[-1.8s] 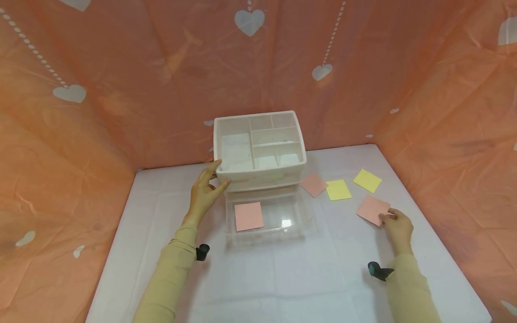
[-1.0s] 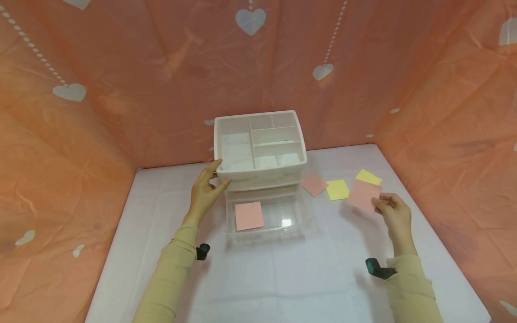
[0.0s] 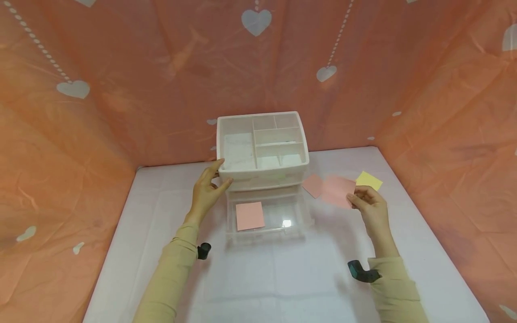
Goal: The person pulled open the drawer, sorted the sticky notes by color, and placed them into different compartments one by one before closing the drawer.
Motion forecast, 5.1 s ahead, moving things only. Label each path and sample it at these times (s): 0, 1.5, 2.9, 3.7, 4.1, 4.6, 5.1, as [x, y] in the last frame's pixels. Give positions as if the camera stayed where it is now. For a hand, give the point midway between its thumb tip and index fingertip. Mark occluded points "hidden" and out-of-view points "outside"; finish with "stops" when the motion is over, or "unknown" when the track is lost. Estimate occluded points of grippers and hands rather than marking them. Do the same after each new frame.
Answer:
pink sticky note pad: [338, 192] [276, 204] [273, 212] stops
right hand: [346, 193] [283, 201] [283, 211] [276, 199] [283, 191] [308, 180] [317, 178]

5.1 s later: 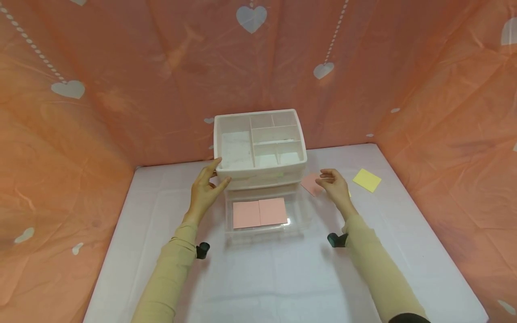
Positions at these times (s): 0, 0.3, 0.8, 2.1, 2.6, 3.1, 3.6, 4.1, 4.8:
pink sticky note pad: [312, 183] [312, 183] [312, 183] [314, 186] [311, 190] [314, 191] [323, 187] [327, 182] [328, 184]
right hand: [316, 176] [319, 179] [320, 184] [318, 193] [317, 198] [321, 194] [329, 187] [334, 181] [336, 179]

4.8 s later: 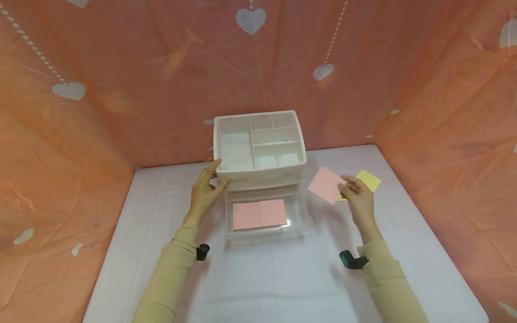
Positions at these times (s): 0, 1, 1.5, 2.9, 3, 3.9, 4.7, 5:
pink sticky note pad: [327, 185] [287, 202] [280, 209] [275, 209] stops
right hand: [336, 180] [295, 193] [285, 200] [282, 204] [280, 206] [267, 244] [266, 239] [259, 235]

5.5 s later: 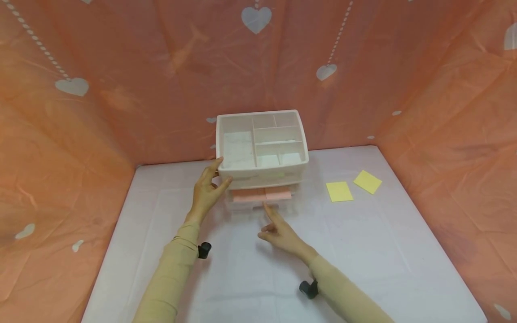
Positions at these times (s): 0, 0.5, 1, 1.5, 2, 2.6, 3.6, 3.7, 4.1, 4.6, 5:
clear plastic drawer: hidden [263, 201] [263, 201] [263, 201] [264, 201] [264, 204] [264, 211] [264, 212] [264, 218] stops
right hand: [258, 219] [256, 206] [257, 203] [265, 204] [268, 203] [268, 201] [268, 214] [269, 216] [269, 230] [271, 237] [271, 238]

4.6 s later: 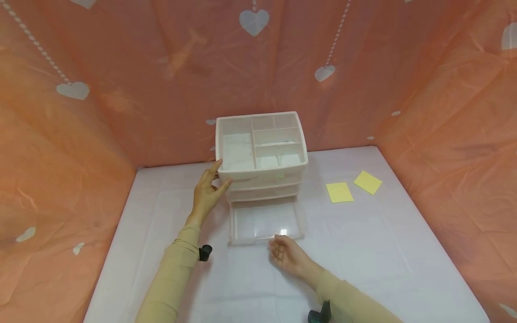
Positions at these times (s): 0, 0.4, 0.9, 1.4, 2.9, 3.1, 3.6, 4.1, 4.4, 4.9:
yellow sticky note pad: [339, 192] [339, 192] [339, 192] [339, 192] [339, 192] [339, 196] [338, 197] [340, 197] [340, 196] [320, 201]
right hand: [272, 239] [271, 239] [274, 232] [331, 180] [342, 205] [341, 204] [342, 203] [345, 198] [346, 197] [326, 197]

